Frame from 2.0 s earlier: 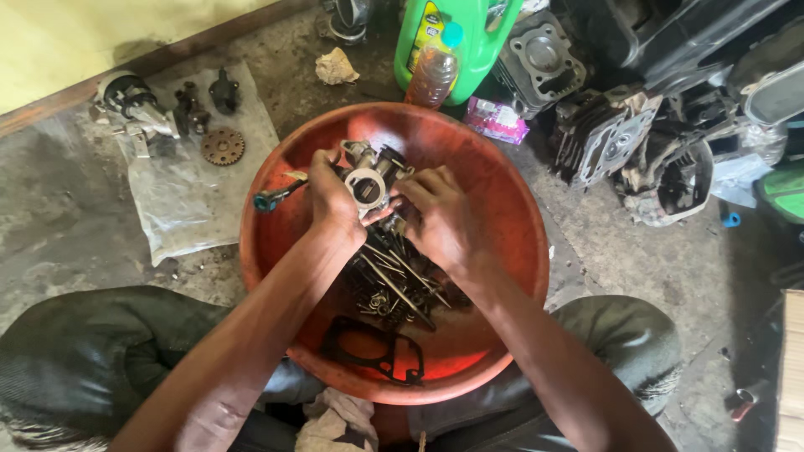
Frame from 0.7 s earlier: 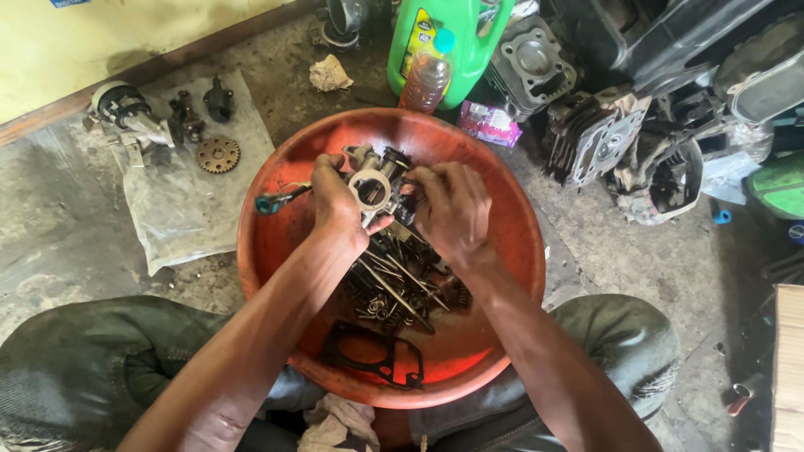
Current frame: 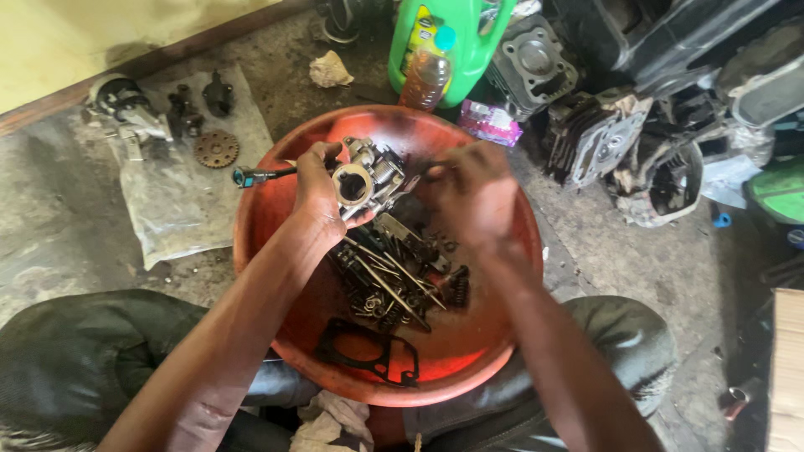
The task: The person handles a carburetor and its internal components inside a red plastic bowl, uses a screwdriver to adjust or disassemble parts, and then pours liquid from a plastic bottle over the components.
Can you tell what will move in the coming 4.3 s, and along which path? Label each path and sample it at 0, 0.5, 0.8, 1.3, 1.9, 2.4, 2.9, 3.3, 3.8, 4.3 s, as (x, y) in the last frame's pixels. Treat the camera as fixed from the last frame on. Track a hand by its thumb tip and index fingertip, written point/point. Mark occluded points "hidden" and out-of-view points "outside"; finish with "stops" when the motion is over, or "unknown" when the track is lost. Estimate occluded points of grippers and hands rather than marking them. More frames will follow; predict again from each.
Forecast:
metal carburetor with hose: (367, 180) (371, 181) (374, 165) (373, 184) (375, 183) (378, 179) (380, 194) (376, 182) stops
small dark cleaning rag: (438, 177) (432, 180) (428, 182) (421, 186) (417, 195) (455, 189) (446, 189) (438, 189) (428, 189) (429, 203)
left hand: (340, 150)/(357, 157) (346, 139)/(377, 149) (352, 128)/(381, 137) (369, 137)/(378, 159) (369, 146)/(378, 159) (371, 152)/(385, 156) (393, 160)/(393, 171) (378, 140)/(374, 145) (388, 142)/(376, 157) (369, 136)/(377, 148)
right hand: (448, 171)/(441, 160) (415, 209)/(412, 202) (428, 214)/(420, 190) (407, 196)/(405, 183) (409, 197)/(403, 183) (435, 193)/(429, 177) (404, 204)/(396, 191) (405, 205)/(404, 203) (401, 183)/(398, 170) (426, 202)/(409, 193)

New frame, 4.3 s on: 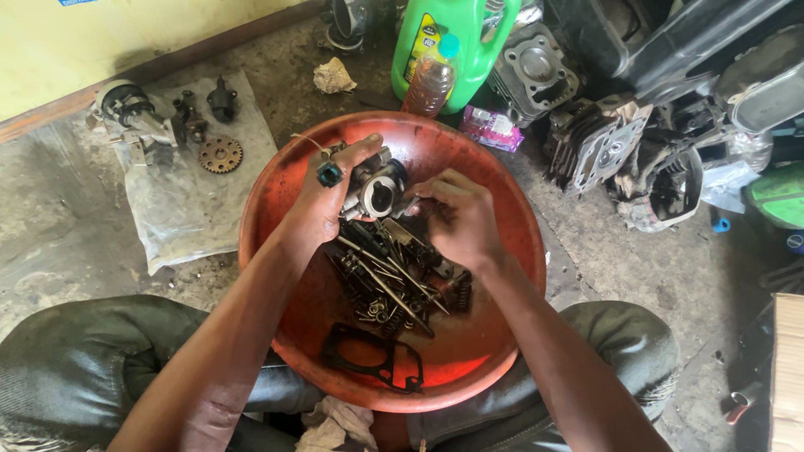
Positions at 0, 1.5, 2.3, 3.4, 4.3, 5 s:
metal carburetor with hose: (376, 187) (374, 187) (378, 196) (382, 204) (378, 197) (375, 196)
left hand: (374, 139)/(381, 151) (353, 141)/(374, 149) (384, 155)/(383, 163) (393, 162)/(383, 178) (380, 152)/(373, 168) (373, 151)/(379, 165)
right hand: (430, 205)/(412, 195) (413, 199)/(416, 185) (412, 247)/(389, 217) (412, 253)/(394, 194) (405, 254)/(383, 198) (428, 236)/(391, 210)

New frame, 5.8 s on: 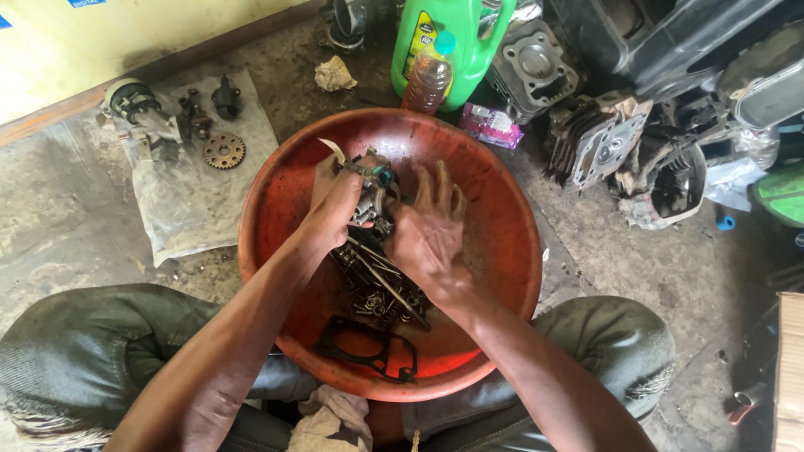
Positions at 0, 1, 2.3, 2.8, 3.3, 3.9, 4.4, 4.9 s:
metal carburetor with hose: (374, 192) (371, 193) (364, 174) (365, 179) (367, 175) (370, 173) (371, 173) (360, 165)
small dark cleaning rag: hidden (427, 209) (432, 205) (408, 204) (411, 206) (413, 208) (420, 208) (425, 198)
left hand: (373, 160)/(376, 167) (350, 160)/(367, 161) (331, 126)/(379, 161) (364, 161)/(376, 163) (363, 172)/(379, 167) (374, 180)/(384, 168) (377, 179)/(380, 166) (359, 167)/(366, 148)
right hand: (402, 235)/(392, 207) (447, 224)/(438, 199) (423, 215)/(422, 200) (398, 195)/(391, 181) (414, 207)/(398, 190) (427, 205)/(411, 199) (422, 210)/(409, 205) (423, 196)/(424, 191)

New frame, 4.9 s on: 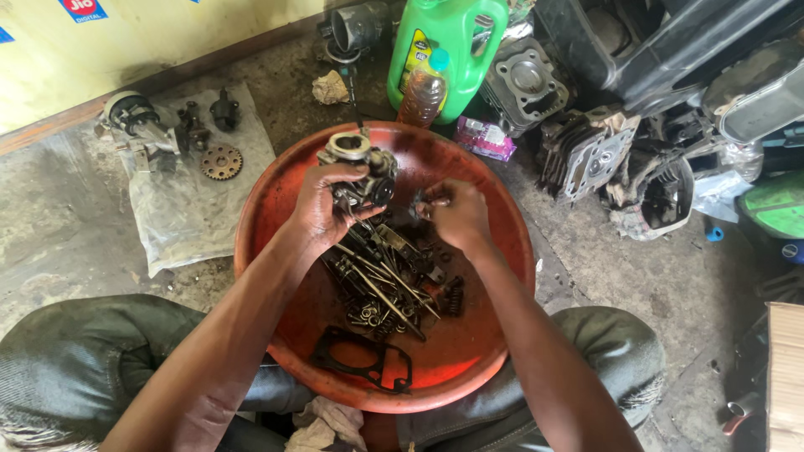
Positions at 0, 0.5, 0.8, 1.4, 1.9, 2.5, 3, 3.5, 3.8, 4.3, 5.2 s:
metal carburetor with hose: (361, 173) (362, 174) (359, 179) (366, 186) (364, 192) (366, 180) (361, 176) (368, 180) (366, 181) (372, 189) (378, 180)
small dark cleaning rag: (425, 206) (416, 224) (424, 193) (406, 207) (421, 202) (437, 196) (416, 223) (439, 190) (425, 192) (430, 195) (430, 197)
left hand: (359, 175)/(366, 157) (355, 170)/(368, 161) (372, 182)/(356, 158) (367, 203)/(371, 176) (370, 195)/(358, 172) (355, 178)/(364, 167) (349, 165)/(364, 165) (352, 169)/(366, 167) (359, 170)/(369, 171) (375, 179)/(381, 183) (387, 206)/(376, 160)
right hand: (422, 204)/(423, 198) (417, 235)/(419, 222) (410, 204)/(405, 188) (393, 208)/(389, 195) (400, 224)/(385, 200) (453, 197)/(433, 182) (414, 230)/(427, 225) (425, 204)/(426, 193) (409, 201)/(411, 180) (412, 193)/(414, 187) (409, 194)/(407, 185)

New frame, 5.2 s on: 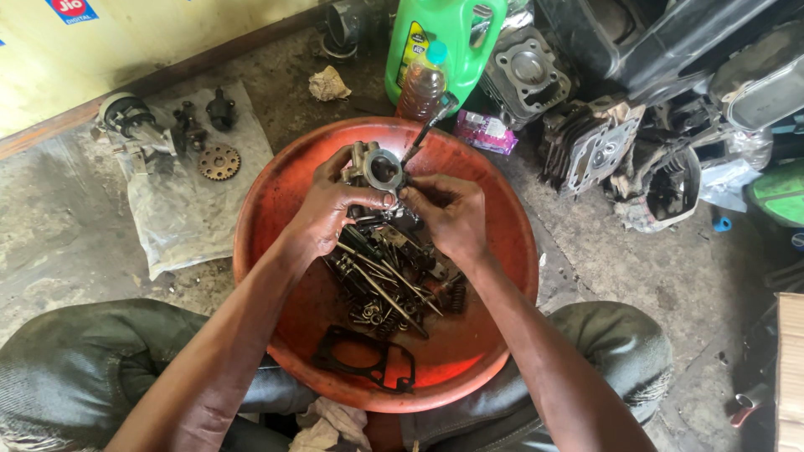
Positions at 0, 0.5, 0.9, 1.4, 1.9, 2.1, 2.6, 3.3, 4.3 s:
metal carburetor with hose: (376, 180) (376, 182) (360, 177) (360, 180) (366, 186) (375, 206) (368, 209) stops
small dark cleaning rag: (428, 196) (429, 196) (448, 177) (442, 184) (435, 191) (414, 201) (404, 212) hidden (415, 206)
left hand: (384, 205)/(373, 159) (389, 212)/(380, 152) (344, 165)/(366, 157) (333, 147)/(384, 162) (344, 157)/(377, 162) (366, 162)/(384, 177) (360, 168)/(398, 181) (359, 172)/(378, 185) (357, 167)/(385, 177)
right hand: (407, 194)/(405, 184) (410, 194)/(406, 187) (438, 175)/(436, 161) (427, 222)/(418, 211) (423, 196)/(414, 180) (396, 194)/(393, 175) (412, 201)/(395, 201) (393, 240)/(372, 208) (405, 214)/(397, 197)

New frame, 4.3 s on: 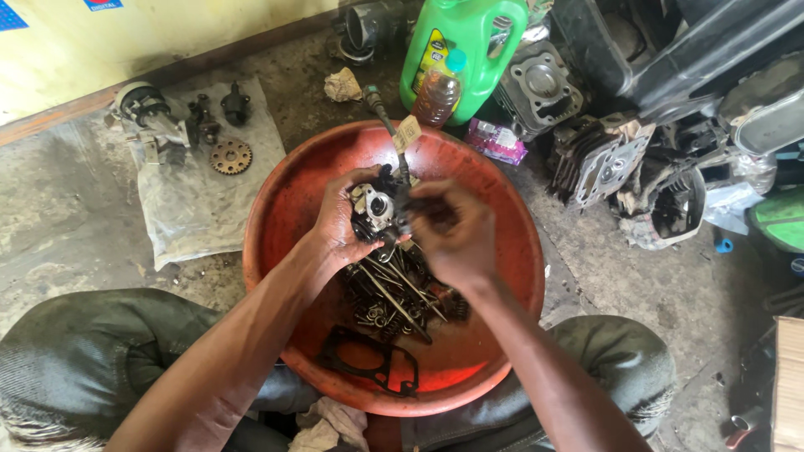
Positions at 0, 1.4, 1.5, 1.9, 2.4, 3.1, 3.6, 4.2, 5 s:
metal carburetor with hose: (379, 208) (383, 218) (382, 217) (377, 208) (381, 219) (374, 191) (375, 189) (378, 183) (382, 196)
small dark cleaning rag: (430, 210) (418, 229) (419, 224) (396, 228) (407, 226) (422, 224) (417, 223) (410, 223) (408, 230)
left hand: (374, 168)/(401, 180) (384, 172)/(401, 189) (383, 177)/(400, 190) (372, 172)/(390, 185) (387, 175)/(402, 192) (361, 151)/(393, 161) (357, 153)/(381, 157) (356, 150)/(384, 151) (365, 161)/(392, 165)
right hand: (419, 217)/(413, 200) (396, 227)/(392, 211) (398, 216)/(396, 203) (384, 235)/(398, 197) (404, 217)/(396, 194) (428, 210)/(417, 205) (393, 233)/(395, 218) (398, 222)/(400, 204) (397, 230)/(394, 215)

